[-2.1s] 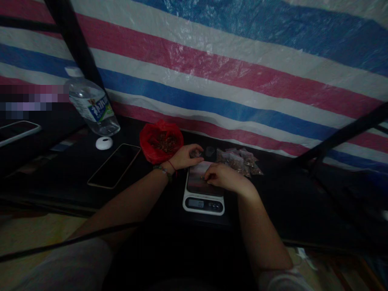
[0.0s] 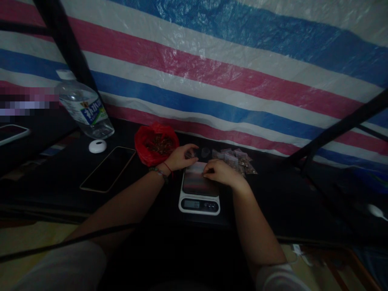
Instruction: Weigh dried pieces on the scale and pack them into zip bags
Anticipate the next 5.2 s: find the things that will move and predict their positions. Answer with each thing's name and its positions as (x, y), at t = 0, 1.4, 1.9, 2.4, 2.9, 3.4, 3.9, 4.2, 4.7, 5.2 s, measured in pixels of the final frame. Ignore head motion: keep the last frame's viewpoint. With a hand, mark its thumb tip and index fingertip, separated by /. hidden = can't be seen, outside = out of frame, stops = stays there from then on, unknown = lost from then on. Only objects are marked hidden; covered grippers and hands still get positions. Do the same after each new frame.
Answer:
small clear zip bag of dried pieces: (190, 154) (198, 159) (197, 157) (205, 163) (206, 155) (201, 160) (201, 159) (201, 160) (202, 163) (202, 164)
left hand: (197, 160)/(198, 149) (201, 169)/(205, 152) (202, 167)/(203, 147) (204, 168)/(208, 158) (204, 160)/(204, 159) (200, 152)/(198, 150) (198, 149)/(195, 150) (200, 152)/(198, 152) (203, 155)/(201, 155) (203, 156)/(202, 157)
right hand: (205, 175)/(204, 177) (204, 157)/(198, 158) (204, 160)/(195, 159) (210, 157)/(211, 158) (213, 152)/(211, 153) (208, 155)/(208, 155) (209, 154)/(208, 154) (209, 155)/(208, 156) (207, 156)/(206, 158) (205, 157)/(204, 159)

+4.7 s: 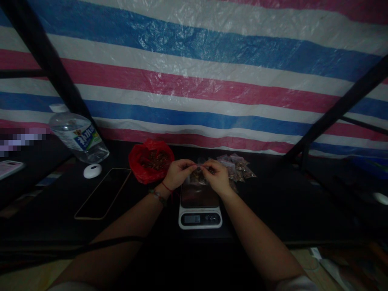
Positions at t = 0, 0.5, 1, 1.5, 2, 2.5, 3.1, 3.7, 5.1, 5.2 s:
small clear zip bag of dried pieces: (198, 174) (198, 175) (200, 170) (199, 169) (241, 151) (240, 159) hidden hidden hidden hidden
small clear plastic cup: hidden hidden hidden hidden (202, 162) (202, 162) (200, 157) (202, 185) stops
left hand: (197, 166)/(196, 166) (198, 167)/(198, 168) (194, 163)/(193, 164) (196, 167)/(195, 166) (200, 180)/(199, 164) (190, 161)/(187, 164) (203, 161)/(203, 154) (202, 190)/(203, 169) (183, 159)/(179, 167) (181, 157)/(175, 166)
right hand: (202, 167)/(201, 168) (200, 168)/(199, 170) (207, 162)/(205, 163) (203, 164)/(203, 160) (244, 145)/(243, 145) (248, 155)/(250, 152) (249, 155)/(248, 151) (249, 156)/(247, 151) (229, 163)/(228, 160) (227, 163)/(230, 158)

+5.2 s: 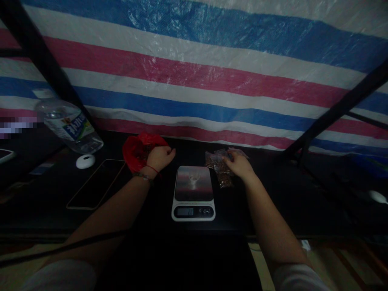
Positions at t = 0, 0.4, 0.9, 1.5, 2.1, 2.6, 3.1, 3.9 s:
red plastic bag of dried pieces: (143, 153) (146, 152) (164, 147) (161, 152) stops
small clear zip bag: hidden hidden (223, 150) (190, 151) (187, 152) (188, 150) (190, 151) (194, 154)
left hand: (176, 150)/(170, 159) (169, 158)/(167, 153) (182, 150)/(183, 142) (186, 153)/(185, 154) (189, 157)/(191, 158) (190, 158)/(191, 160) (192, 160)/(192, 163) (184, 156)/(186, 161)
right hand: (224, 158)/(227, 153) (219, 166)/(222, 156) (222, 156)/(224, 146) (201, 155)/(192, 143) (191, 160)/(189, 155) (193, 160)/(188, 157) (194, 160)/(193, 162) (205, 151)/(205, 142)

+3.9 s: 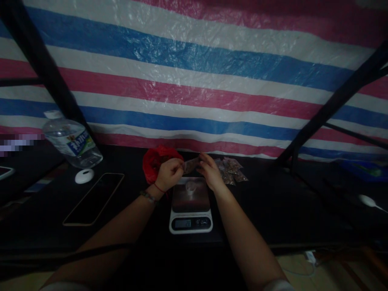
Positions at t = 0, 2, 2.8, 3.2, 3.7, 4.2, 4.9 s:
red plastic bag of dried pieces: (161, 163) (188, 157) stops
left hand: (181, 168)/(184, 172) (186, 176)/(186, 176) (186, 168)/(187, 164) (185, 164)/(187, 164) (185, 163)/(187, 163) (183, 165)/(186, 163) (181, 164)/(183, 164)
right hand: (201, 162)/(201, 153) (198, 164)/(199, 155) (198, 164)/(196, 162) (195, 166)/(193, 158) (194, 168)/(193, 160) (197, 165)/(195, 165) (194, 166)/(192, 164)

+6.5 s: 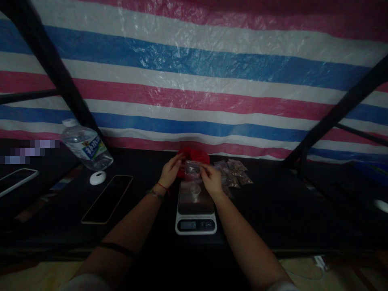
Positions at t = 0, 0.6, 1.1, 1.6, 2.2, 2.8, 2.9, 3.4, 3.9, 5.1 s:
red plastic bag of dried pieces: (193, 160) (193, 160) (193, 160) (193, 160) (193, 160) (193, 160) (193, 160) (193, 160) (193, 160) (202, 159)
small clear zip bag: (192, 169) (192, 164) (181, 157) (166, 170) (165, 168) (157, 170) stops
small clear zip bag of dried pieces: hidden hidden hidden hidden (217, 168) (206, 162) (199, 165) (195, 170) (191, 166) (182, 159)
left hand: (181, 161)/(183, 154) (188, 167)/(190, 159) (176, 161)/(173, 151) (163, 166)/(167, 163) (167, 171)/(169, 167) (185, 167)/(189, 162) (192, 173)/(196, 167) (195, 174)/(196, 171) (182, 163)/(182, 163) (179, 161)/(181, 164)
right hand: (202, 169)/(199, 166) (196, 173)/(196, 163) (205, 166)/(203, 165) (216, 166)/(214, 164) (217, 171)/(219, 163) (208, 167)/(209, 155) (203, 170)/(201, 159) (201, 172)/(193, 162) (204, 169)/(201, 163) (192, 169)/(192, 170)

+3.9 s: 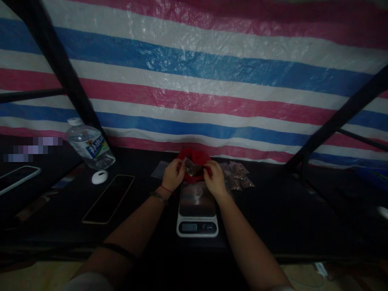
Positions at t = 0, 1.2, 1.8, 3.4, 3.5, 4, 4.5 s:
red plastic bag of dried pieces: (194, 162) (203, 161) (193, 166) (195, 164) (194, 164) (190, 166) (191, 168)
small clear zip bag of dried pieces: (193, 167) (184, 160) (175, 159) (180, 162) (181, 162) hidden hidden
left hand: (184, 164)/(184, 165) (182, 162)/(183, 165) (175, 160)/(176, 164) (178, 162)/(178, 166) (179, 162)/(180, 166) (180, 164)/(182, 166) (179, 163)/(179, 164)
right hand: (206, 171)/(203, 165) (194, 171)/(194, 171) (185, 165)/(183, 168) (216, 158)/(215, 151) (210, 159)/(209, 152) (199, 170)/(198, 161) (194, 164)/(193, 160)

